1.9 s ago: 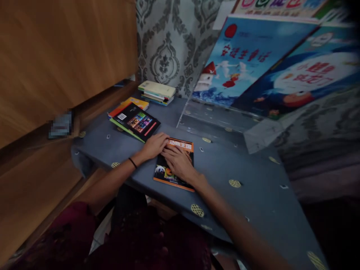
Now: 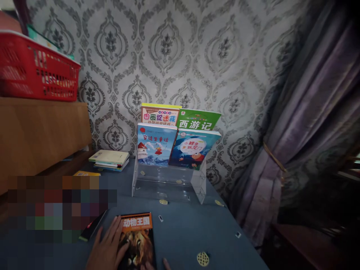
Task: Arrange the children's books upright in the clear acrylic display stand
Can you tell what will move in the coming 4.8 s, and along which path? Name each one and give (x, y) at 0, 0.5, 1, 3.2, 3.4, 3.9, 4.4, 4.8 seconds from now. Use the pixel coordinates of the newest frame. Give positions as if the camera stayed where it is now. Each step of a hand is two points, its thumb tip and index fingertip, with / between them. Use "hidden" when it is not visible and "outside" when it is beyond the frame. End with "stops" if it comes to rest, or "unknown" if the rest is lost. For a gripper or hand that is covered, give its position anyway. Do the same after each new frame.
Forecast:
orange and black lion book: (136, 244) (131, 257) (133, 255) (128, 231) (133, 219) (138, 211) (138, 207) (138, 207)
left hand: (121, 241)/(124, 223) (123, 240)/(125, 220) (125, 234)/(124, 216) (114, 196)/(119, 197) (114, 191)/(120, 188) (118, 205)/(125, 201) (121, 212)/(122, 214) (121, 213)/(122, 215)

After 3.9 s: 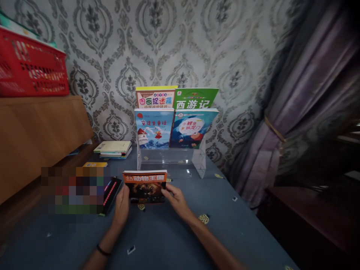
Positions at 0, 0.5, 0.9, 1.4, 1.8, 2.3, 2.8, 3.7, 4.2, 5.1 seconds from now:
orange and black lion book: (146, 188) (145, 185) (145, 185) (146, 185) (147, 185) (154, 156) (158, 131) (154, 142) (153, 146) (153, 146)
left hand: (128, 185)/(133, 182) (131, 191)/(132, 192) (131, 191)/(133, 193) (131, 191)/(132, 184) (131, 191)/(132, 184) (137, 162)/(139, 159) (140, 137)/(142, 135) (139, 145)/(140, 147) (139, 143)/(140, 143) (138, 143)/(139, 142)
right hand: (162, 189)/(156, 187) (162, 190)/(155, 186) (163, 191)/(156, 190) (163, 190)/(155, 187) (164, 190)/(159, 183) (168, 162)/(167, 154) (171, 138)/(170, 130) (166, 147)/(166, 141) (166, 150)/(166, 148) (165, 150)/(165, 150)

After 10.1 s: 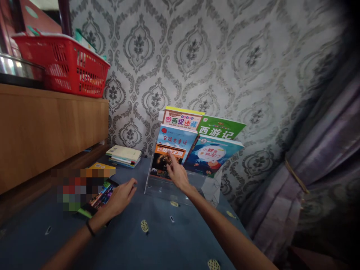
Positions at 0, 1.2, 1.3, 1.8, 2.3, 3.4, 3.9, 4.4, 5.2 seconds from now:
left hand: (134, 187)/(137, 186) (163, 116)/(164, 113) (167, 115)/(167, 113) (167, 117)/(167, 119) (167, 117)/(166, 118) (154, 152)/(156, 152) stops
right hand: (168, 166)/(169, 151) (166, 165)/(169, 150) (166, 166)/(169, 149) (166, 166)/(170, 150) (166, 167)/(170, 150) (165, 166)/(169, 150) (164, 165)/(169, 150) (176, 169)/(179, 156) (174, 169)/(175, 157)

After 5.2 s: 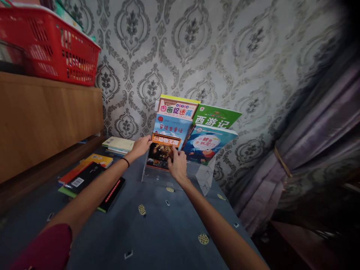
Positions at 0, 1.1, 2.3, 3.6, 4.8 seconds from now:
red and black folk culture book: (88, 179) (88, 179) (96, 186) (134, 265) (172, 241)
left hand: (151, 141)/(151, 143) (149, 145)/(149, 145) (92, 187)/(90, 174) outside/(126, 245) (136, 216)/(131, 223)
right hand: (170, 158)/(172, 146) (169, 159)/(170, 146) (135, 186)/(132, 177) outside/(147, 260) (168, 215)/(169, 215)

